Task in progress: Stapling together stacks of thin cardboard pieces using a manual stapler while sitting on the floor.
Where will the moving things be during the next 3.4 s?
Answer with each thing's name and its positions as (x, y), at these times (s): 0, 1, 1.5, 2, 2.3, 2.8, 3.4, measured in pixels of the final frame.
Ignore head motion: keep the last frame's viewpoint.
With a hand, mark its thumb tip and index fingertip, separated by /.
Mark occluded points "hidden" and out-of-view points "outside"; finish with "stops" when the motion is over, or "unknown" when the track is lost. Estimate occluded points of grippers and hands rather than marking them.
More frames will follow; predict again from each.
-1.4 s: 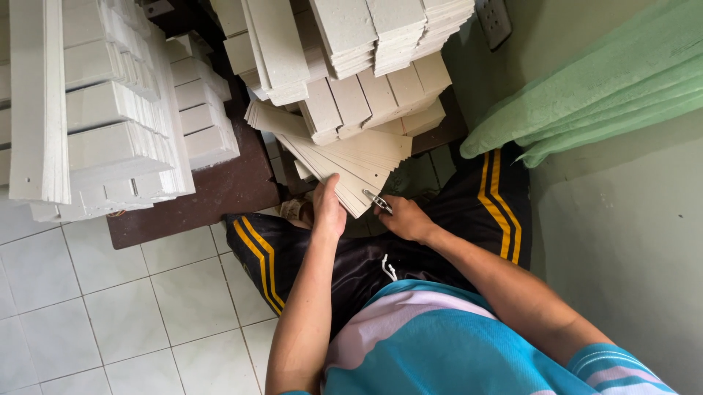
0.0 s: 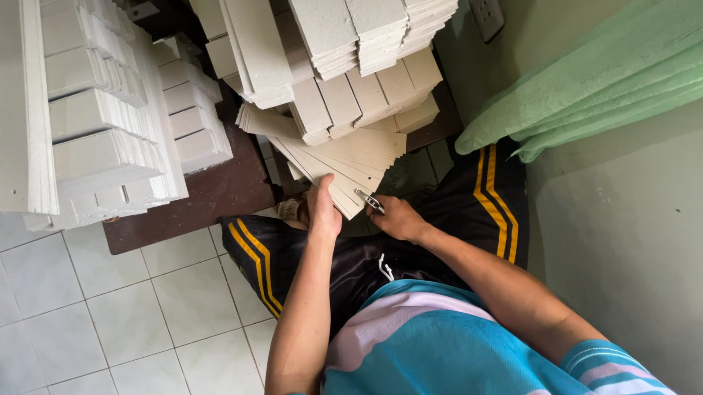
small metal plier stapler: (371, 202) (370, 204) (375, 200) (385, 196) (390, 201) (382, 205) (371, 204)
left hand: (337, 170)/(329, 169) (343, 168)/(332, 167) (338, 173)/(331, 170) (332, 167)/(331, 166) (320, 171)/(327, 164) (329, 175)/(328, 171) (333, 172)/(330, 169)
right hand: (370, 217)/(368, 213) (369, 217)/(377, 222) (377, 213)/(377, 209) (385, 210)/(388, 211) (389, 212)/(399, 214) (382, 217)/(391, 222) (371, 221)/(371, 218)

